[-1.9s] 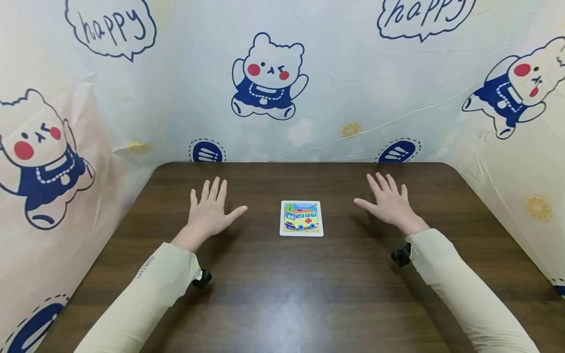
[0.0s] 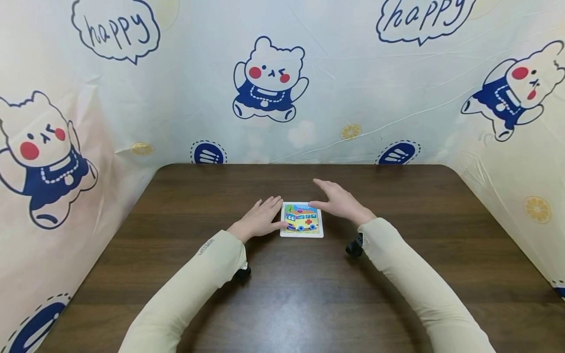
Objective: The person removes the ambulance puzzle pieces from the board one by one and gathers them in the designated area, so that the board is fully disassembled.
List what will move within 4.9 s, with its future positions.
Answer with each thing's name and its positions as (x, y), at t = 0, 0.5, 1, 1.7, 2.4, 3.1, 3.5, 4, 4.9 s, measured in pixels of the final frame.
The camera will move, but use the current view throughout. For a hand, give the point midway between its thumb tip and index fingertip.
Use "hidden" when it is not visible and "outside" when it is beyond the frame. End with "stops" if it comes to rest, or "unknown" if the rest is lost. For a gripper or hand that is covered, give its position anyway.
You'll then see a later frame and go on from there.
green corner puzzle piece: (290, 210) (290, 210) (290, 210) (290, 210) (291, 211) (291, 210) (290, 210) (290, 210) (305, 203)
right hand: (303, 192) (289, 202) (284, 208) (284, 213) (283, 212) (284, 208) (285, 207) (285, 208) (301, 202)

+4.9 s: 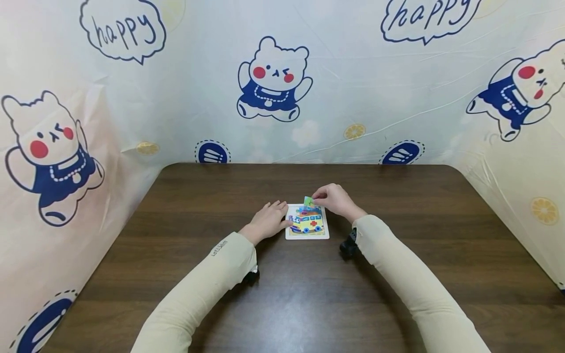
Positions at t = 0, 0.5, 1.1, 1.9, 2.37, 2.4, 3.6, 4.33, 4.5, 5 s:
green corner puzzle piece: (309, 202) (317, 202) (328, 206) (334, 210) stops
right hand: (305, 201) (312, 201) (323, 203) (329, 208) (329, 208) (329, 208) (328, 207) (321, 199) (318, 198) (310, 198)

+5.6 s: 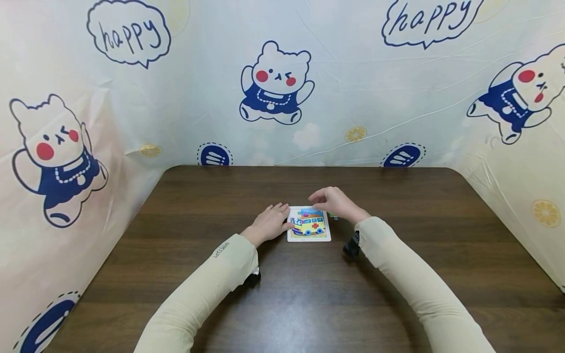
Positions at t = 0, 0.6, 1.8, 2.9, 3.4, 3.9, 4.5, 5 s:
blue and red edge puzzle piece: (307, 213) (307, 213) (306, 212) (306, 211) (307, 211) (308, 211) (315, 209) (324, 207)
right hand: (302, 204) (296, 211) (293, 216) (298, 210) (301, 209) (303, 208) (311, 204) (320, 203)

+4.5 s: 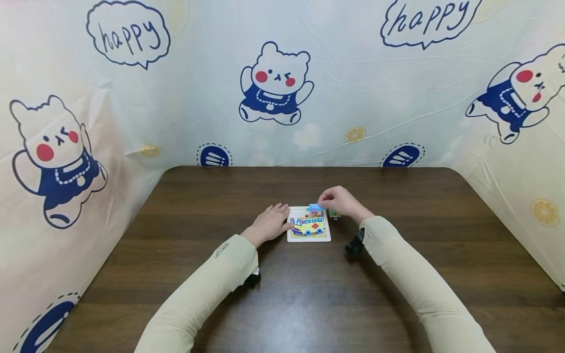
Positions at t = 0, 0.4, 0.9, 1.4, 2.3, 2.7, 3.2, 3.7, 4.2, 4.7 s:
blue and red edge puzzle piece: (315, 209) (323, 207) (334, 206) (341, 207) (351, 208) stops
right hand: (311, 204) (319, 203) (330, 202) (337, 202) (347, 204) (348, 207) (347, 208) (347, 208) (346, 205) (336, 199)

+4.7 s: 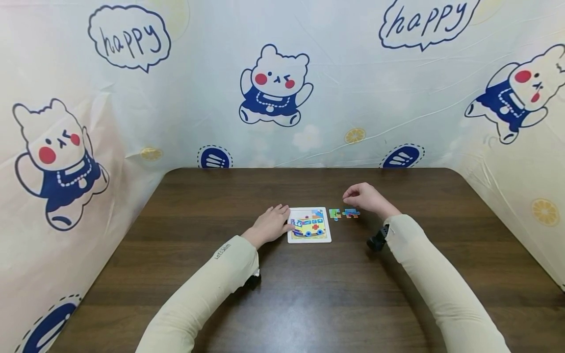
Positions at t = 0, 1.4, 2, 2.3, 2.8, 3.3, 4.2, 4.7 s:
right hand: (336, 200) (309, 213) (306, 219) (307, 220) (307, 220) (306, 218) (305, 213) (308, 209)

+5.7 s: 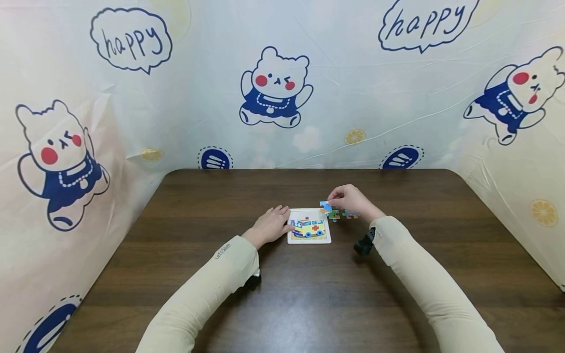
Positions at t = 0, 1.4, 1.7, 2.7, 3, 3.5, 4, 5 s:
light blue corner puzzle piece: (326, 207) (358, 204) (363, 206) (368, 212) stops
right hand: (321, 203) (354, 200) (360, 201) (363, 208) (363, 209) (364, 209) (365, 209) (331, 203)

